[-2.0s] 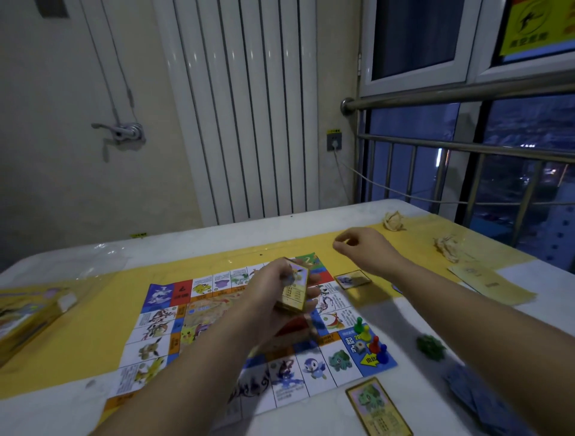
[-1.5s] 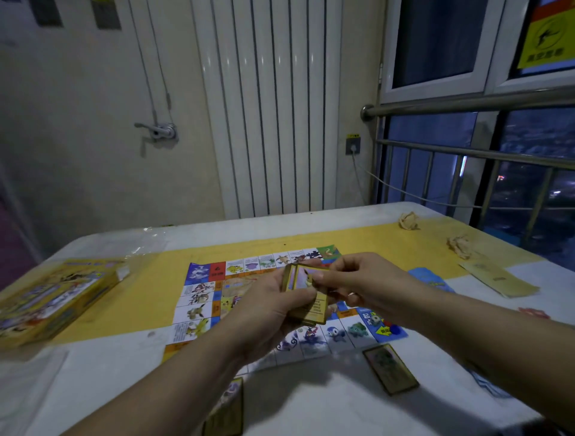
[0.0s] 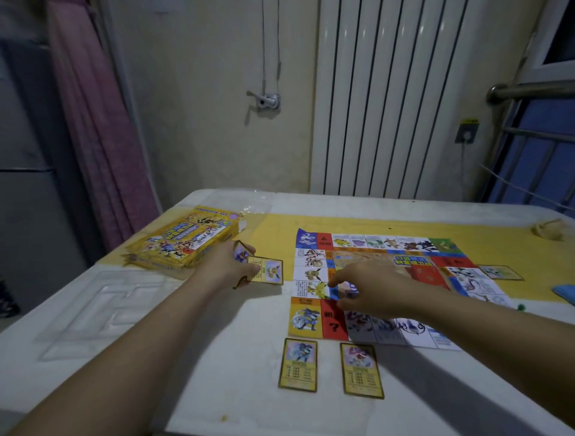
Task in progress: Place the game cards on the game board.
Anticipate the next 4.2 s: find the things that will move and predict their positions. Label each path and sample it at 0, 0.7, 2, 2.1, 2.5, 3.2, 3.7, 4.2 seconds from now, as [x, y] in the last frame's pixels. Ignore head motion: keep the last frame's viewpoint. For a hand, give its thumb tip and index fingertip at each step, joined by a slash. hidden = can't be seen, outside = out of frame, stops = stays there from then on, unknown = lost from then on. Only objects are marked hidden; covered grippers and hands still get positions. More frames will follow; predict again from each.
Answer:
stack of yellow character cards: [241, 263] [259, 249] hidden hidden hidden [299, 254] [366, 270] [399, 266]
yellow Eevee card: [265, 271] [276, 271] stops
yellow card with blue and red creature: hidden hidden hidden hidden hidden [303, 250] [397, 272] [444, 270]
left hand: [258, 266]/[255, 253] [272, 264]/[261, 251] [260, 265]/[258, 253] [260, 265]/[258, 253] [258, 264]/[255, 258] [311, 253]/[325, 232] [395, 274]/[398, 261] [430, 270]/[437, 262]
right hand: [331, 298]/[323, 279] [319, 307]/[307, 276] [319, 308]/[307, 277] [319, 308]/[307, 276] [319, 309]/[307, 277] [340, 238]/[333, 228] [385, 258]/[395, 267] [426, 258]/[442, 272]

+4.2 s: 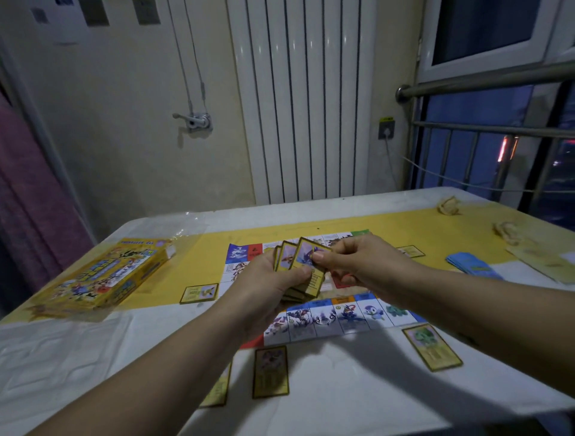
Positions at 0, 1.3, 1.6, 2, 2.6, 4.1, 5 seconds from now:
stack of yellow character cards: [287, 268] [368, 378] [366, 373] [363, 371] [326, 328] [195, 271] [158, 273]
yellow card with blue and red creature: [310, 266] [374, 359] stops
yellow card with red and white creature: hidden hidden hidden hidden [326, 324] [221, 281] [207, 267]
yellow card with yellow creature: hidden hidden hidden hidden hidden [196, 263] [150, 263]
left hand: [312, 267]/[319, 259] [389, 379]/[390, 354] [382, 375]/[388, 353] [375, 377]/[391, 345] [340, 329]/[354, 303] [209, 266]/[218, 260] [155, 253]/[159, 245]
right hand: [308, 257]/[323, 267] [421, 357]/[420, 364] [425, 364]/[412, 356] [402, 348]/[382, 335] [360, 298]/[351, 296] [223, 266]/[221, 255] [206, 262]/[214, 260]

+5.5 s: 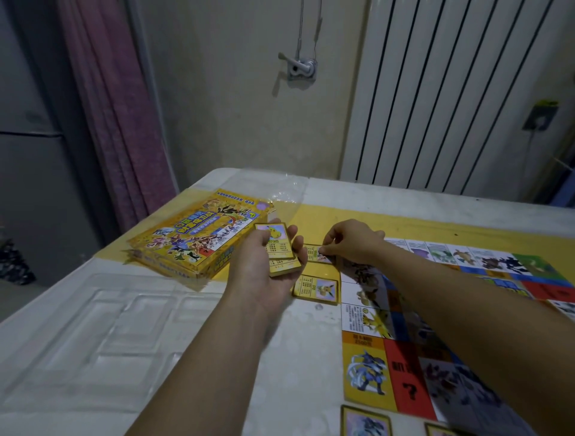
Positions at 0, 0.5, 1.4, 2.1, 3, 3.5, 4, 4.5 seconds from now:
stack of yellow character cards: [279, 253] [320, 271] [460, 207] [378, 221] [334, 215] [337, 218] [377, 259] [380, 259]
yellow card with yellow creature: [274, 241] [327, 254] [496, 210] [459, 241] [386, 225] stops
yellow card with purple creature: hidden hidden hidden [389, 218] [335, 207] [338, 210] [400, 252] [450, 272]
left hand: [274, 230]/[289, 219] [333, 245]/[344, 240] [500, 206]/[507, 196] [396, 208]/[404, 200] [341, 197]/[345, 186] [342, 204]/[350, 191] [403, 252]/[410, 244] [418, 258]/[419, 242]
right hand: [314, 246]/[327, 247] [332, 234]/[346, 246] [510, 191]/[519, 186] [473, 235]/[465, 227] [385, 224]/[392, 226] [390, 214]/[397, 219] [404, 216]/[396, 238] [453, 280]/[462, 283]

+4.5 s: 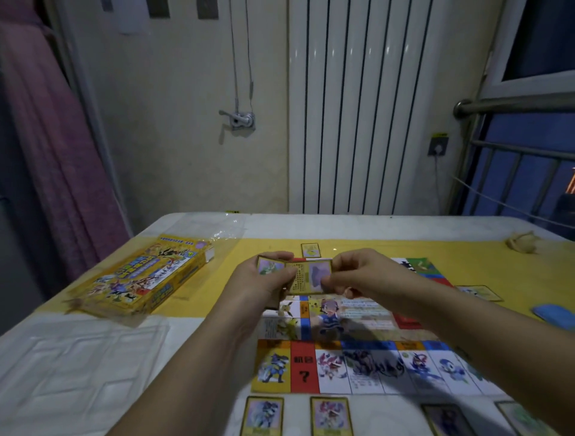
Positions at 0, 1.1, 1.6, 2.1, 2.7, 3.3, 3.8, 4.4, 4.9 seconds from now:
stack of yellow character cards: [270, 275] [256, 256] [257, 261] [268, 262] [308, 297] [342, 316] hidden hidden hidden
yellow card with purple creature: [309, 277] [328, 249] stops
yellow card with pale green creature: [270, 268] [255, 252] [257, 257] [271, 257] [324, 282] [384, 344] [372, 241] [345, 247] [343, 247]
yellow card with dark red creature: hidden hidden hidden hidden hidden [343, 308] [290, 242] [271, 239] [273, 239]
left hand: [296, 270]/[298, 258] [261, 246]/[266, 235] [262, 252]/[268, 240] [278, 251]/[281, 239] [326, 291]/[335, 280] [375, 321]/[375, 304] [297, 232]/[300, 220] [276, 227]/[279, 216] [278, 229]/[282, 217]
right hand: [320, 283]/[326, 284] [332, 243]/[330, 244] [333, 247]/[331, 246] [320, 217]/[316, 220] [330, 266]/[334, 277] [381, 333]/[382, 336] [377, 241]/[380, 240] [351, 246]/[352, 246] [332, 245]/[333, 242]

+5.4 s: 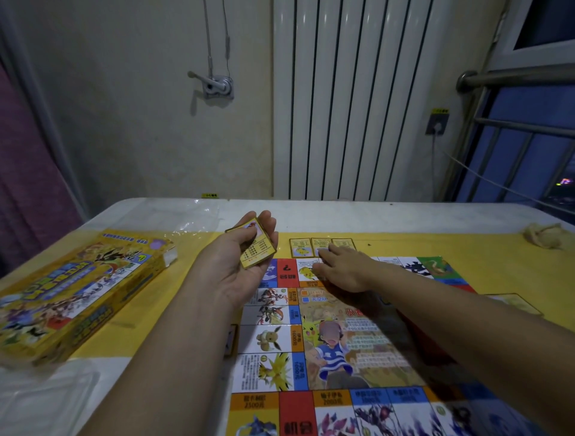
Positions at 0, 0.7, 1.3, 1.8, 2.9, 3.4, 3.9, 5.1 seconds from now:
yellow card with dark red creature: [252, 243] [252, 241] [251, 241] [250, 241] hidden hidden hidden [494, 306]
left hand: [259, 227]/[265, 210] [258, 225]/[265, 209] [258, 225]/[263, 209] [256, 225]/[263, 209] [293, 243]/[301, 226] [297, 264]/[297, 259] [300, 254]/[300, 241] [460, 261]/[503, 263]
right hand: [312, 263]/[318, 247] [308, 261]/[315, 241] [282, 267]/[291, 250] [299, 261]/[313, 246] [319, 258]/[326, 247] [319, 261]/[324, 245] [321, 256]/[325, 238] [520, 286]/[496, 273]

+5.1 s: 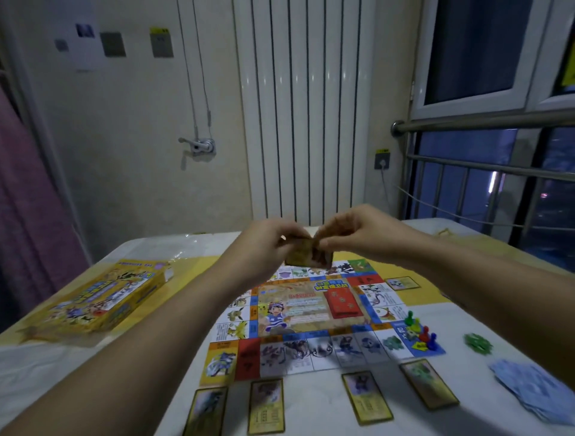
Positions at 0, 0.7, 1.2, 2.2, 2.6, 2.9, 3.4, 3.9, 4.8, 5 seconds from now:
yellow card with dark red creature: [308, 253] [329, 246] [323, 254] stops
deck of blue cards: hidden hidden [464, 300] [464, 300] [464, 300] [464, 300] [465, 307] [435, 279] [319, 368] [326, 384]
left hand: [299, 238]/[315, 237] [288, 283]/[289, 274] [291, 285]/[293, 279] [291, 280]/[291, 275] [332, 272]/[336, 263] [407, 291]/[409, 281] [423, 291]/[425, 283] [402, 270]/[412, 258] [323, 344]/[344, 341] [316, 352]/[353, 352]
right hand: [315, 244]/[311, 241] [334, 246]/[332, 243] [327, 251]/[327, 250] [328, 243]/[330, 240] [404, 258]/[412, 261] [461, 291]/[479, 292] [461, 302]/[484, 296] [441, 279]/[439, 277] [311, 401]/[299, 311] outside/[312, 313]

